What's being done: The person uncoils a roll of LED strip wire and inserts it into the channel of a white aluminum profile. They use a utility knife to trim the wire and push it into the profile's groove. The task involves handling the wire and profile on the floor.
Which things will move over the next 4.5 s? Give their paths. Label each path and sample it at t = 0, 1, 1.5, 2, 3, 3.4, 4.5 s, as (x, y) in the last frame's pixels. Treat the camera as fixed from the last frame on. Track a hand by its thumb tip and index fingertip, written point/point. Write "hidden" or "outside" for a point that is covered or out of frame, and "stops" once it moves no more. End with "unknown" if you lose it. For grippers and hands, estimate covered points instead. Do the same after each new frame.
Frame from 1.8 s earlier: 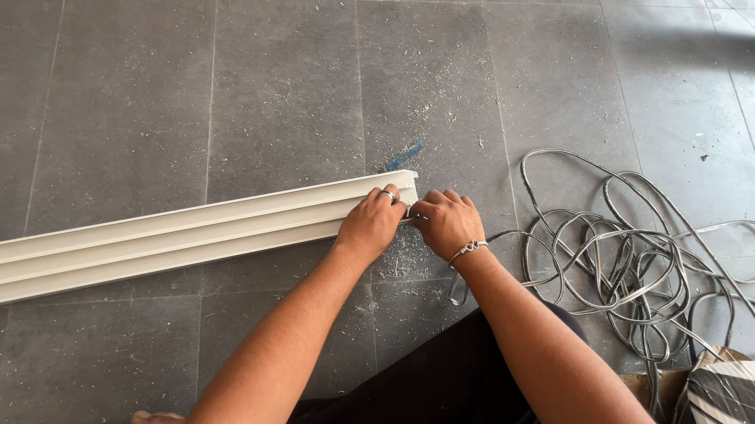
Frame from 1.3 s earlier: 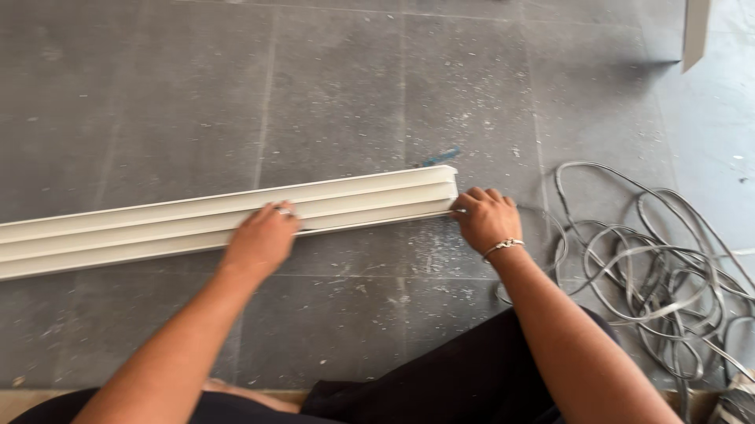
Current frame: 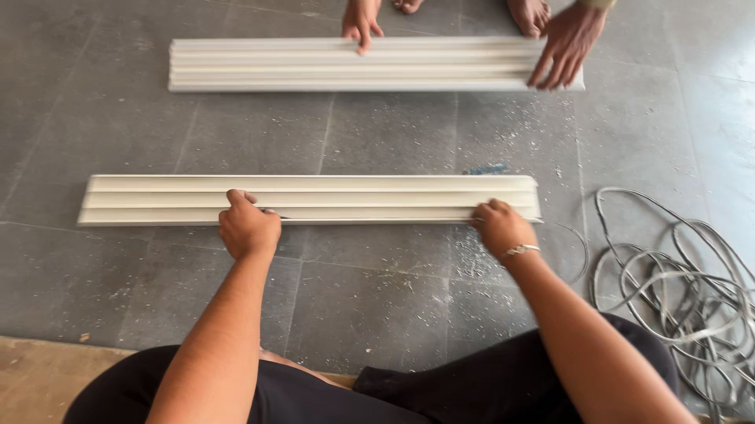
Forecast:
white grooved aluminum profile: (309, 199) (353, 201) (356, 202) (305, 197) (254, 200) (257, 199) (242, 202)
long gray strip wire: (678, 300) (584, 228) (596, 235) (603, 253) (597, 246) (595, 244) (676, 291)
left hand: (271, 213)/(253, 202) (125, 199)/(109, 191) (166, 222)/(137, 225) (283, 224)/(273, 198) (315, 220)/(316, 216) (311, 218)/(315, 213) (364, 236)/(358, 230)
right hand: (471, 222)/(476, 220) (511, 226)/(521, 223) (509, 227)/(518, 223) (453, 232)/(458, 229) (474, 227)/(473, 225) (484, 226)/(482, 223) (482, 181)/(486, 172)

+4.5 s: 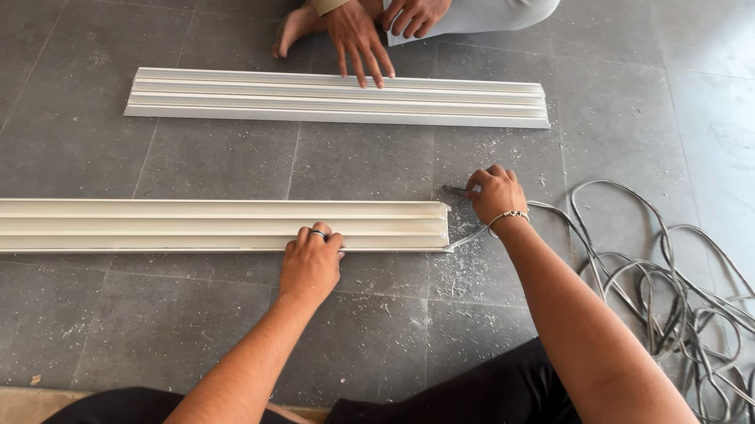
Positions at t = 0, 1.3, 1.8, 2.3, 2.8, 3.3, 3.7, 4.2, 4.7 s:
white grooved aluminum profile: (206, 226) (186, 265) (247, 238) (285, 245) (297, 245) (289, 244) (285, 247) (281, 245) (280, 243)
long gray strip wire: (667, 300) (667, 300) (649, 312) (642, 315) (648, 319) (650, 320) (652, 320) (658, 320) (662, 316)
blue utility knife blade: (462, 191) (454, 329) (469, 279) (455, 257) (452, 270) (457, 246) (453, 254) (458, 262) (462, 297)
left hand: (341, 254)/(336, 247) (441, 302)/(445, 293) (425, 268)/(427, 250) (430, 267)/(424, 258) (462, 260)/(458, 254) (463, 258)/(460, 251) (462, 257)/(458, 251) (463, 247)/(456, 240) (455, 253)/(455, 242)
right hand: (464, 191)/(469, 181) (496, 294)/(479, 290) (467, 284)/(463, 277) (455, 267)/(445, 268) (455, 265)/(443, 272) (453, 269)/(442, 278) (453, 265)/(441, 274) (454, 271)/(441, 278) (463, 264)/(466, 248)

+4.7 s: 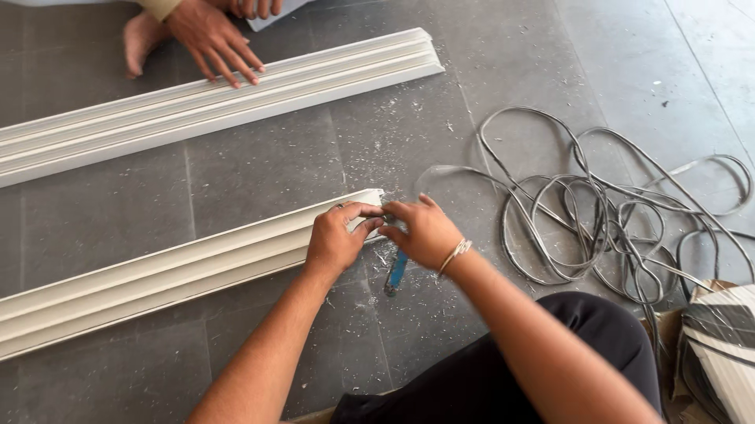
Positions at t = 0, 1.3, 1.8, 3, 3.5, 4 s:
white grooved aluminum profile: (186, 269) (197, 270) (161, 275) (172, 271) (178, 274) (179, 271)
long gray strip wire: (596, 218) (578, 220) (570, 214) (437, 225) (352, 226) (405, 216)
left hand: (379, 221)/(377, 210) (354, 216)/(363, 221) (211, 262)/(223, 262) (50, 308)/outside outside outside
right hand: (388, 229)/(389, 213) (376, 229)/(382, 219) (392, 213)/(398, 207) (272, 245)/(283, 237) (280, 246)/(291, 239) (278, 248)/(290, 240)

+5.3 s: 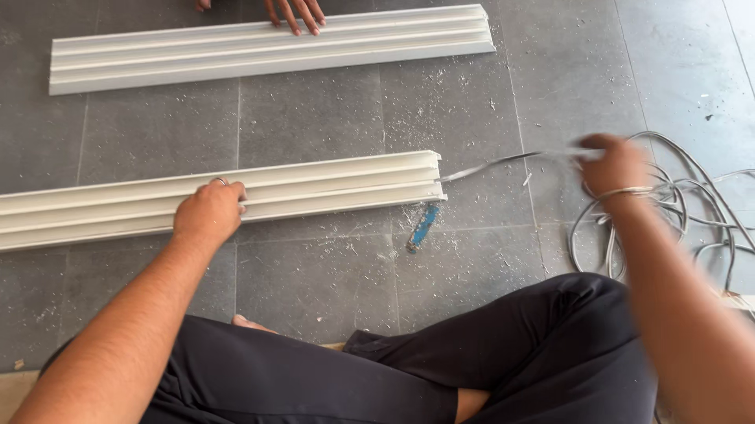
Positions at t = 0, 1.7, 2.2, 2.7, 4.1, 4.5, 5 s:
white grooved aluminum profile: (212, 200) (189, 216) (189, 216) (226, 199) (227, 202) (238, 204) (231, 199)
long gray strip wire: (655, 218) (556, 240) (556, 240) (525, 166) (491, 151) (344, 167) (471, 183)
right hand: (571, 160)/(574, 147) outside/(708, 318) (470, 169)/(484, 138) (438, 185)/(435, 175) (334, 198)/(332, 170) (233, 212)/(237, 183) (243, 208)/(245, 180)

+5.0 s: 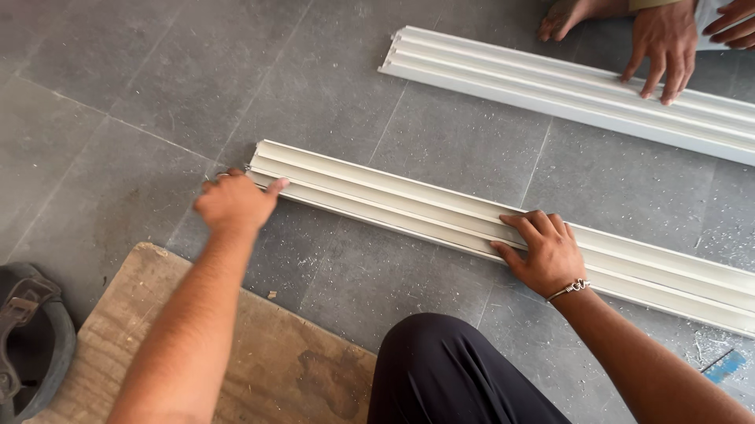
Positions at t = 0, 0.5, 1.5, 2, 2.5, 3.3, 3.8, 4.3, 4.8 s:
white grooved aluminum profile: (478, 227) (464, 223) (480, 229) (450, 219) (454, 220) (458, 222) (493, 233) (514, 242) (506, 236)
blue utility knife blade: (722, 367) (722, 367) (722, 367) (722, 367) (725, 367) outside (719, 330) (704, 316) (711, 318)
left hand: (285, 185)/(238, 187) (563, 276)/(557, 235) (571, 289)/(590, 240) (559, 287)/(577, 241) (533, 274)/(549, 228) (545, 280)/(551, 229) (687, 304)/(689, 282) (695, 311)/(692, 304) (689, 305)/(689, 297)
right hand: (493, 245)/(505, 217) (710, 302)/(708, 285) (740, 309)/(736, 307) outside (671, 357)/(679, 362) (739, 344)/(737, 346) (680, 331)/(671, 322) (661, 312)/(658, 302) (671, 317)/(663, 306)

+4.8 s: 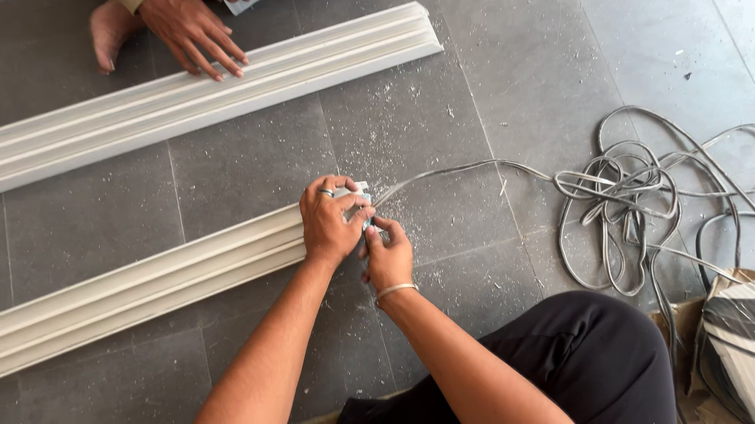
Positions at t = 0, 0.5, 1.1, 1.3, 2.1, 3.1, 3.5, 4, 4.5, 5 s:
white grooved aluminum profile: (179, 273) (175, 274) (135, 293) (123, 297) (175, 280) (148, 281) (127, 289) (136, 285) (145, 285) (137, 285)
long gray strip wire: (629, 200) (630, 197) (636, 206) (632, 217) (618, 206) (604, 221) (591, 211) (603, 227) (623, 207) (631, 216)
blue utility knife blade: (369, 221) (379, 218) (421, 245) stops
left hand: (372, 213)/(366, 207) (369, 200)/(363, 195) (320, 235)/(311, 219) (342, 239)/(337, 222) (338, 198)/(350, 192) (160, 256)/(173, 250) (114, 271)/(130, 264) (137, 263)/(134, 261) (137, 261)/(135, 264) (137, 257)/(117, 255)
right hand: (373, 227)/(373, 219) (378, 232)/(383, 224) (373, 234)/(376, 229) (360, 242)/(361, 234) (372, 195)/(367, 194) (366, 189)/(373, 185) (465, 185)/(471, 173) (373, 186)/(367, 169) (527, 138)/(536, 138) (449, 162)/(449, 146)

